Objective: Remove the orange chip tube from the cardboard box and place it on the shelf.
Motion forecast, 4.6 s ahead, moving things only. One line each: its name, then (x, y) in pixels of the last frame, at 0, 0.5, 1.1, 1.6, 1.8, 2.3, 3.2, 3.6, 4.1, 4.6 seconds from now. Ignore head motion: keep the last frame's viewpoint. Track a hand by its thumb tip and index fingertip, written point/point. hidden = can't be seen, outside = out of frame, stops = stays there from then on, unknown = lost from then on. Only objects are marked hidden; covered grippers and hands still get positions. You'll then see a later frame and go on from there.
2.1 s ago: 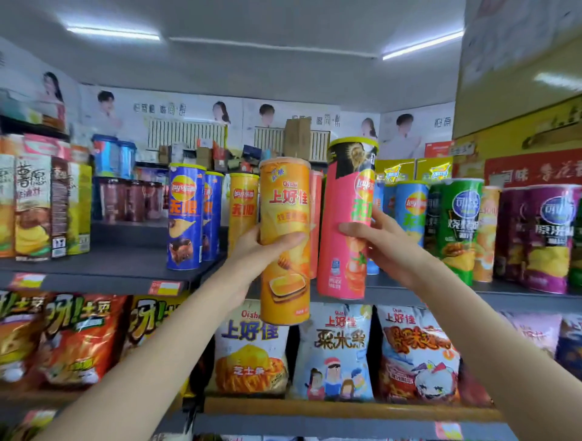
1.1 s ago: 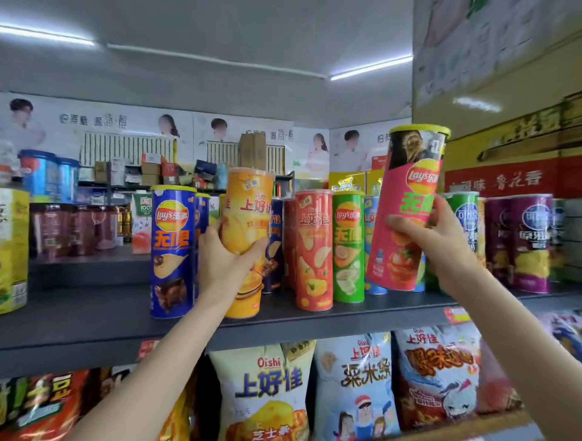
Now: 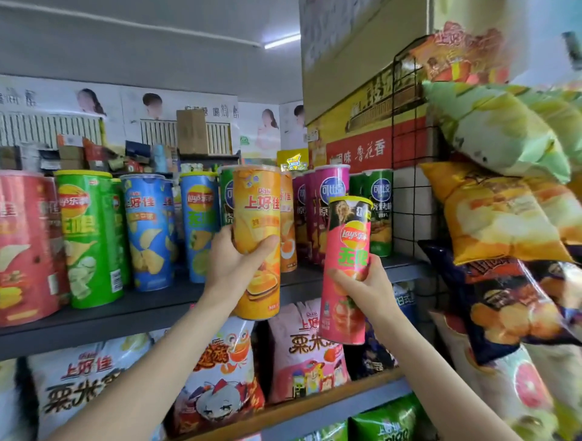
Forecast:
orange Oishi chip tube: (256, 242) (293, 226) stops
pink Lay's chip tube: (346, 270) (354, 256) (383, 248) (388, 218) (349, 200) (65, 247) outside outside outside outside
left hand: (281, 235)/(251, 229) (311, 220)/(282, 215) (307, 260)/(285, 218) (318, 263)/(321, 236) (290, 244)/(293, 220) outside outside outside outside outside
right hand: (326, 272)/(348, 260) (336, 260)/(355, 245) (364, 254)/(399, 232) (370, 220)/(401, 210) (332, 207)/(353, 195) outside/(65, 235) outside outside outside outside

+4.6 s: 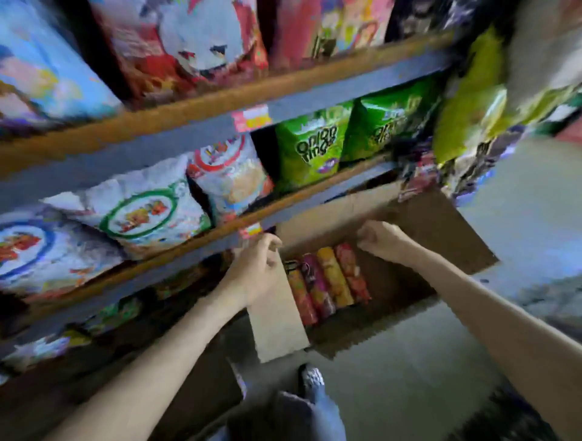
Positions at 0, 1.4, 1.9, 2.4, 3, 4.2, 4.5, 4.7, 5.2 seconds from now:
red Oishi tomato chip tube: (353, 273) (268, 252) hidden hidden hidden hidden hidden hidden hidden
left hand: (274, 261)/(280, 244) (266, 264)/(272, 232) unknown
right hand: (360, 243)/(361, 240) (300, 265)/(282, 245) unknown

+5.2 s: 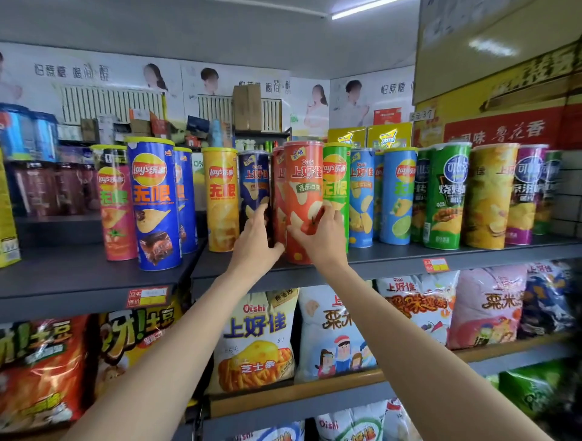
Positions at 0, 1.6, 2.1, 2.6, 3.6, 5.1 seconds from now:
orange Oishi chip tube: hidden outside outside (403, 361) (189, 219) (572, 193)
left hand: (282, 241)/(265, 200) outside unknown
right hand: (289, 224)/(321, 201) outside outside (411, 376)/(393, 341) (198, 258)/(234, 226) (532, 224)/(559, 209)

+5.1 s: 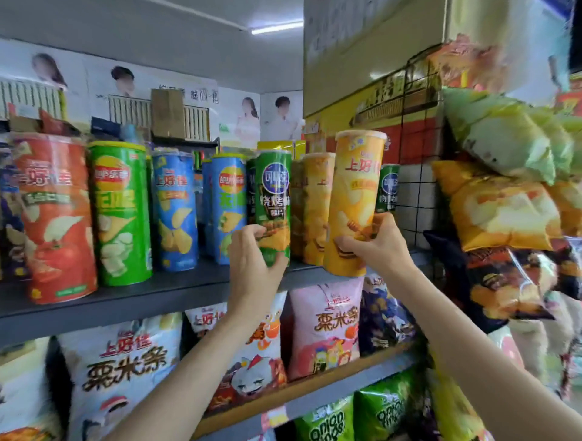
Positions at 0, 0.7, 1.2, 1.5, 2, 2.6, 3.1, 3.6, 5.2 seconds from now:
orange Oishi chip tube: (354, 204) (346, 205) (328, 205) (322, 205) (319, 208) (315, 207) (319, 204) hidden (315, 210)
left hand: (277, 253)/(264, 233) (292, 235)/(270, 214) (299, 243)/(293, 219) (288, 238)/(273, 208) (291, 235)/(277, 209) (298, 243)/(285, 222) (300, 246)/(287, 225) outside outside/(130, 412)
right hand: (334, 237)/(361, 220) (331, 237)/(352, 217) (315, 235)/(338, 218) (309, 233)/(331, 216) (304, 235)/(328, 218) (300, 238)/(322, 220) (305, 237)/(327, 225) outside outside

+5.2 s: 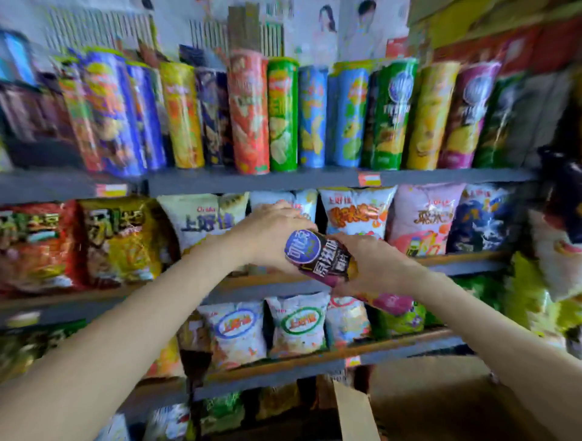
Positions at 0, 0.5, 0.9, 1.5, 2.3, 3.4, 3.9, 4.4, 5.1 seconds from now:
pink Lay's chip tube: (80, 116) (80, 116) (80, 116) (80, 116) (80, 116) (88, 116) (94, 116) stops
purple Copico chip tube: (336, 266) (247, 143) (135, 115) (123, 91) (157, 106) (23, 114) (33, 111) stops
dark blue Lay's chip tube: (114, 113) (114, 113) (114, 113) (114, 113) (125, 116) stops
left hand: (312, 275)/(317, 224) (259, 132)/(243, 115) (142, 110)/(132, 93) (75, 131)/(63, 114) (133, 137)/(110, 121) (40, 133)/(29, 125) (21, 115)/(4, 92) (330, 348)/(340, 332) (369, 401)/(372, 395)
right hand: (320, 280)/(322, 238) (241, 179)/(255, 126) (141, 165)/(176, 131) (119, 131)/(165, 113) (142, 136)/(182, 122) (43, 149)/(77, 127) (85, 141)/(92, 122) (393, 340)/(394, 332) outside

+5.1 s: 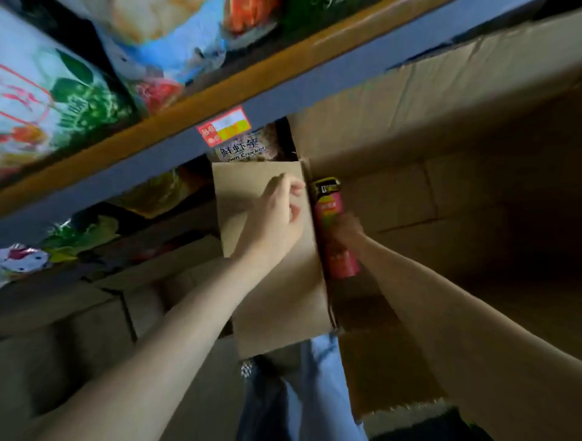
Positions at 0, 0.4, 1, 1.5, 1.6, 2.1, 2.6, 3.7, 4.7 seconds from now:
pink Lay's chip tube: (335, 228) (363, 204) hidden hidden hidden hidden hidden hidden hidden
left hand: (290, 202)/(299, 186) (338, 249)/(307, 191) unknown
right hand: (332, 225)/(344, 216) (334, 230)/(350, 200) unknown

